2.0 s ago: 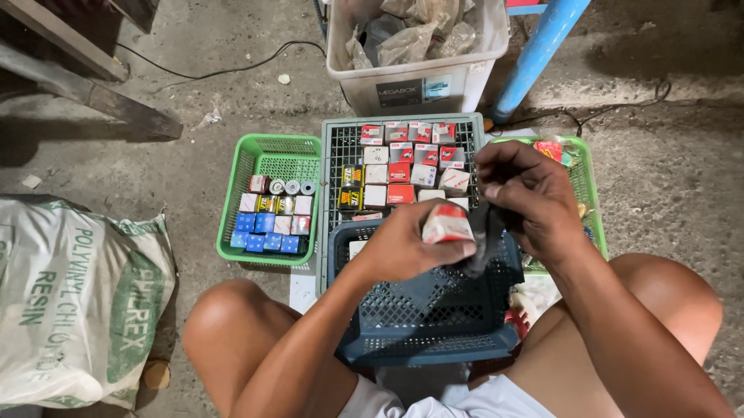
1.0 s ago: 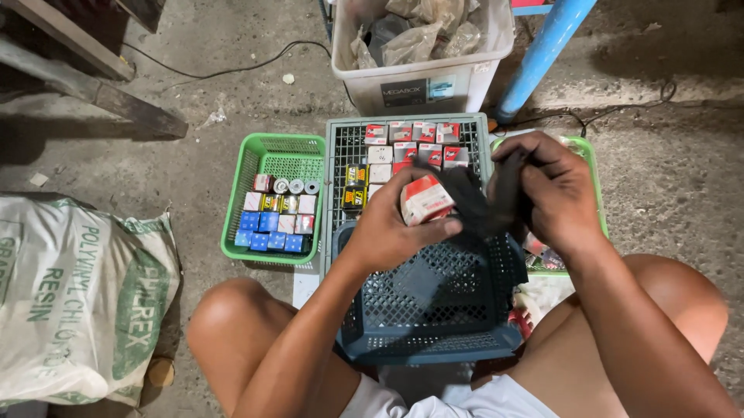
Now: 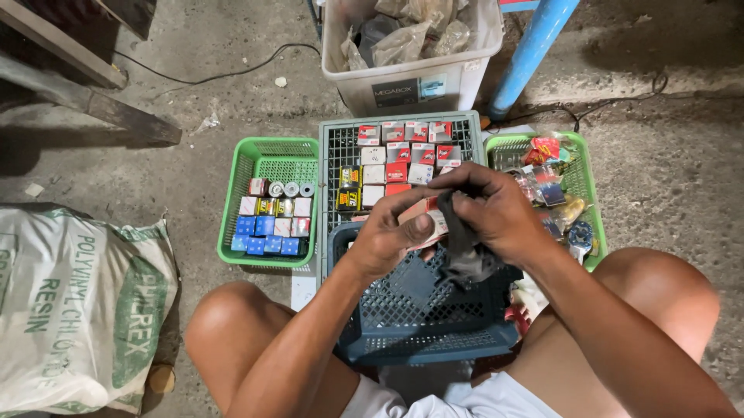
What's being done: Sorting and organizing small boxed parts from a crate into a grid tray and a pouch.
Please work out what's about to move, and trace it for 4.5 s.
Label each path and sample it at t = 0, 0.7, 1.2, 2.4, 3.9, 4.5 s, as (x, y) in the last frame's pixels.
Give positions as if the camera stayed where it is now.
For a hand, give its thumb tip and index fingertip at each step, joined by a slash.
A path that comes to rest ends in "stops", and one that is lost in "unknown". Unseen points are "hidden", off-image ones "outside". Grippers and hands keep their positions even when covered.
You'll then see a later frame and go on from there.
small red and white box: (423, 221) (425, 225) (423, 226) (422, 200) (420, 203) (417, 193)
dark gray rag: (465, 244) (462, 243) (462, 256) (451, 227) (436, 219) (441, 228)
left hand: (428, 218)/(448, 196) (429, 228)/(448, 203) (430, 232)/(450, 206) (416, 184)/(428, 172) (413, 182)/(439, 163) (394, 173)/(425, 157)
right hand: (450, 202)/(437, 184) (459, 204)/(435, 188) (444, 223)/(430, 187) (457, 180)/(446, 177) (442, 189)/(438, 190) (452, 187)/(438, 184)

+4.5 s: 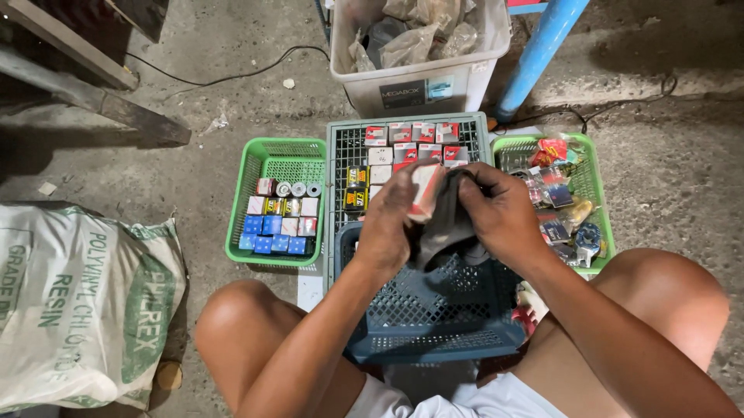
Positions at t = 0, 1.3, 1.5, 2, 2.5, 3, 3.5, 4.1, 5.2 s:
small red and white box: (424, 192) (414, 214) (408, 207) (414, 218) (415, 216) (417, 215) (414, 217) (423, 218) (422, 221)
dark gray rag: (448, 226) (435, 223) (429, 251) (437, 234) (440, 237) (448, 231) (466, 223) (453, 233) (452, 247)
left hand: (401, 171)/(433, 155) (405, 178)/(430, 192) (390, 171)/(410, 184) (412, 179)/(429, 186) (417, 191)/(435, 195) (411, 174)/(431, 186) (394, 174)/(415, 194) (401, 184)/(411, 228) (403, 182)/(418, 211)
right hand: (459, 186)/(445, 183) (435, 204)/(441, 181) (427, 230)/(426, 179) (435, 211)/(439, 164) (427, 220)/(423, 188) (441, 216)/(437, 178) (463, 205)/(458, 176) (446, 223)/(460, 221) (441, 240)/(451, 242)

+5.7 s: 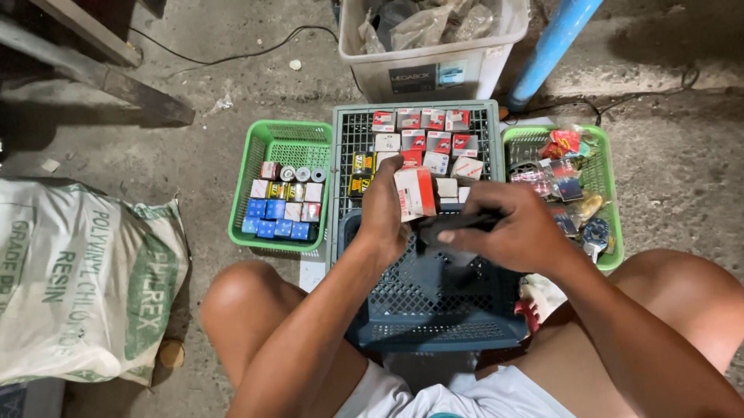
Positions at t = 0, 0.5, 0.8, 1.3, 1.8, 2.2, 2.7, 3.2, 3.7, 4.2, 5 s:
small red and white box: (415, 194) (420, 194) (423, 194) (411, 196) (416, 201) (415, 198) (427, 191) (427, 183) (435, 180) (424, 174) (418, 177)
dark gray rag: (453, 233) (444, 229) (443, 222) (473, 210) (465, 222) (471, 219) (473, 217) (451, 224) stops
left hand: (394, 157)/(415, 164) (396, 161)/(417, 174) (392, 163)/(414, 176) (381, 161)/(400, 168) (385, 168)/(411, 178) (389, 160)/(424, 178) (395, 159)/(435, 177) (396, 149)/(436, 166) (412, 153)/(442, 180) (430, 167)/(435, 138) (434, 168)/(429, 152)
right hand: (448, 237)/(469, 230) (435, 221)/(458, 218) (440, 216)/(460, 213) (458, 226)/(463, 203) (449, 227)/(453, 220) (453, 205)/(458, 185) (454, 206)/(449, 171) (440, 208)/(446, 169) (450, 198)/(454, 162) (457, 194)/(452, 173) (444, 201)/(446, 180)

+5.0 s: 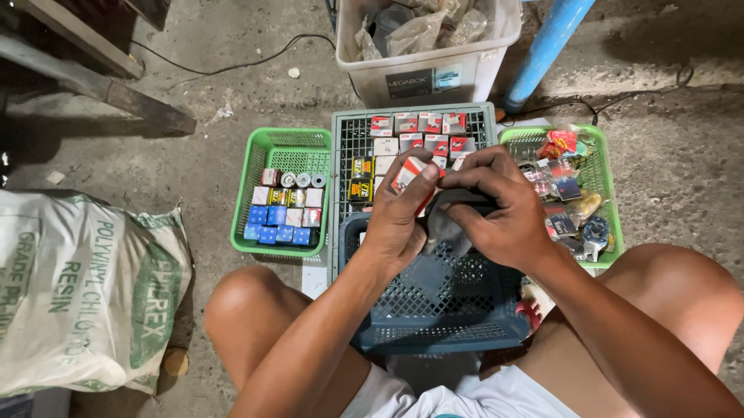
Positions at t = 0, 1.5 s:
left hand: (432, 171)/(427, 155) (419, 187)/(419, 156)
right hand: (442, 203)/(443, 183) (453, 211)/(452, 167)

